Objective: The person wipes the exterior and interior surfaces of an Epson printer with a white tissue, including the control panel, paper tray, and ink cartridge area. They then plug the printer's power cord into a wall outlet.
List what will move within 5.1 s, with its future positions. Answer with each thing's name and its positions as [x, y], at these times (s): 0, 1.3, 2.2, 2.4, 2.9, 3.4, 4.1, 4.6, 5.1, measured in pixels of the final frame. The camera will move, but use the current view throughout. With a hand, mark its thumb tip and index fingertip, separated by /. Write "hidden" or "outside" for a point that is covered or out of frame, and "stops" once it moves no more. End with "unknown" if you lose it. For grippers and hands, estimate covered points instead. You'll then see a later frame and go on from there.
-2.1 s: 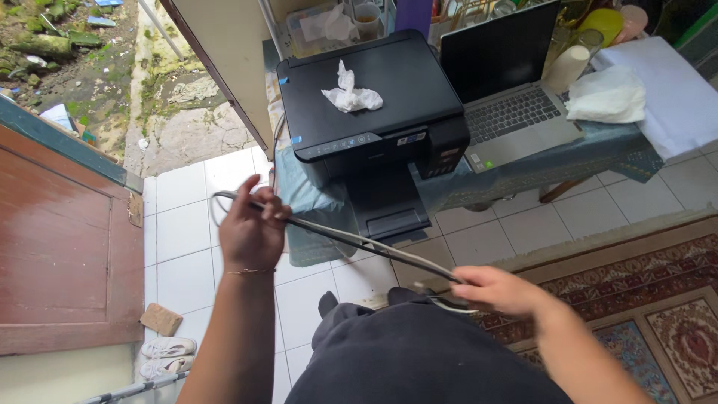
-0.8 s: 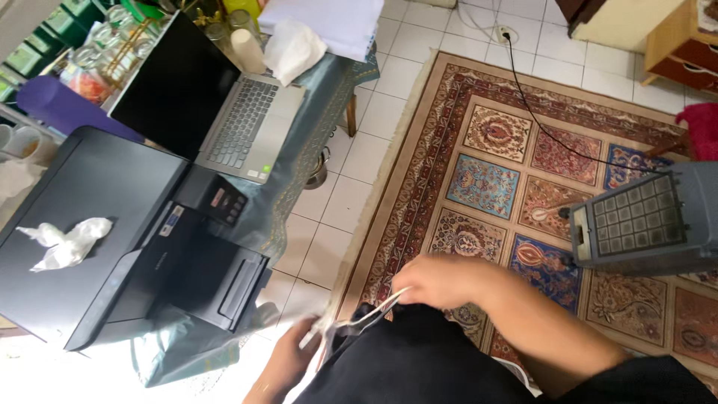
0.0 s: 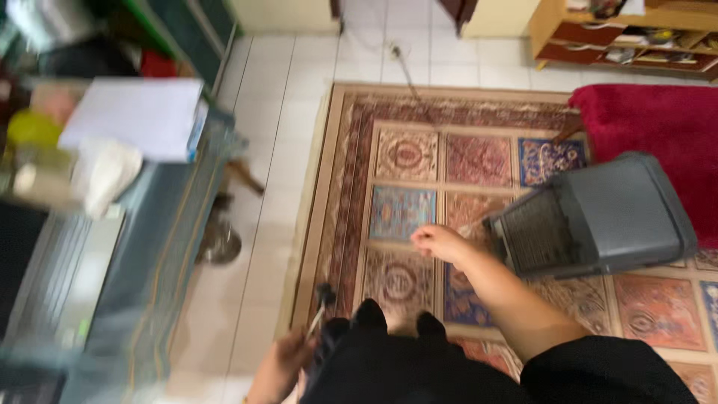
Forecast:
black and white printer cables: [317, 316] [354, 219] [420, 195] [396, 199] [411, 193] [428, 320] [287, 292] [149, 283] [129, 179]
cream power strip: [395, 50] [395, 50] [386, 188] [388, 193] [392, 204] [396, 216] [340, 337] [207, 332] [200, 162]
black air cooler power cord: [426, 114] [440, 70] [450, 155] [474, 168] [513, 256] [460, 245] outside [137, 363] [182, 89]
left hand: [312, 341]/[311, 345] [354, 222]/[348, 227] [422, 215]/[419, 205] [400, 210]/[393, 201] [430, 215]/[414, 206] [446, 342]/[442, 329] [323, 281]/[301, 261] [167, 273]/[183, 280] [140, 171]/[151, 181]
right hand: [415, 242]/[411, 240] [439, 143]/[438, 146] [448, 181]/[449, 175] [520, 171]/[526, 162] [437, 195]/[424, 219] [402, 191]/[395, 198] [318, 275]/[284, 290] [236, 256]/[225, 230] [209, 187]/[209, 134]

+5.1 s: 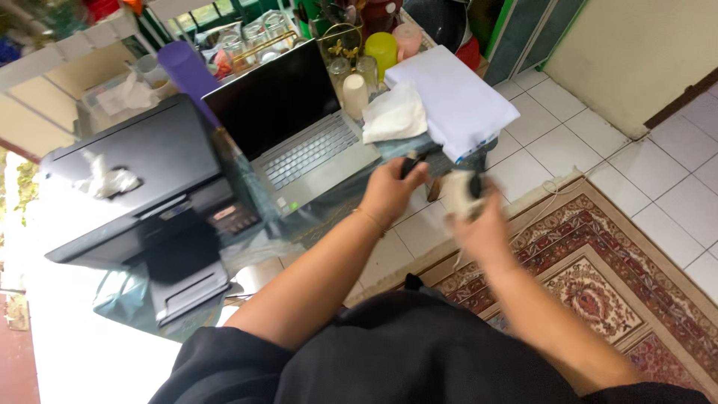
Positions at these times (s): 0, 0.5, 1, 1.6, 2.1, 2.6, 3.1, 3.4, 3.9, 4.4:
black and white printer cables: [408, 167] [387, 117] [394, 139] [421, 136] [440, 126] [430, 138] [425, 142] [421, 142] [415, 121] [397, 124]
cream power strip: [461, 193] [488, 64] [445, 139] [454, 138] [455, 130] [456, 134] [455, 131] [455, 128] [462, 44] [418, 96]
black air cooler power cord: [538, 168] [583, 66] [498, 99] [511, 82] [511, 82] [511, 82] [511, 82] [511, 82] outside [476, 42]
left hand: [421, 169]/[418, 179] [395, 127]/[397, 127] [400, 148]/[404, 144] [425, 143]/[425, 142] [443, 132]/[440, 133] [429, 134]/[426, 134] [422, 138]/[418, 138] [420, 150]/[417, 149] [417, 135]/[414, 136] [403, 126]/[400, 122]
right hand: [450, 218]/[487, 177] [475, 64]/[502, 51] [442, 120]/[472, 112] [460, 138]/[467, 120] [457, 122]/[459, 118] [454, 122]/[462, 122] [456, 125]/[455, 123] [457, 113]/[455, 111] [470, 20]/[468, 17] [418, 79]/[416, 77]

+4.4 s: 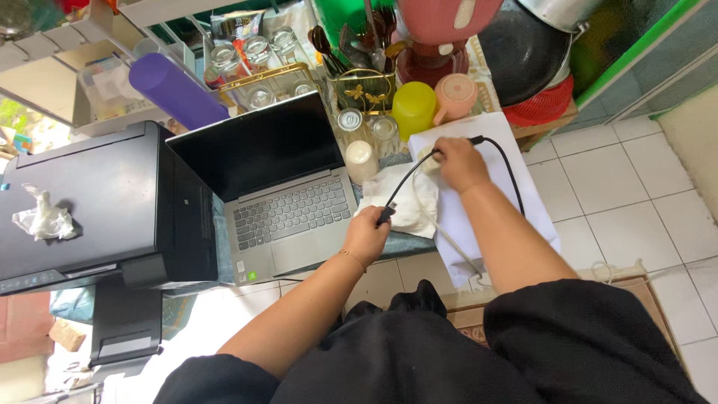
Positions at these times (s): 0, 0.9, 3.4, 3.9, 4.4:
black and white printer cables: [387, 210] [394, 223] hidden hidden [410, 239]
cream power strip: [440, 157] [432, 213] [361, 245] [391, 242] [429, 237]
black air cooler power cord: [513, 177] [494, 265] [474, 387] outside outside
left hand: [389, 220]/[390, 211] [412, 245]/[420, 229] [387, 251]/[376, 226] unknown
right hand: [437, 152]/[437, 148] [489, 221]/[493, 210] unknown

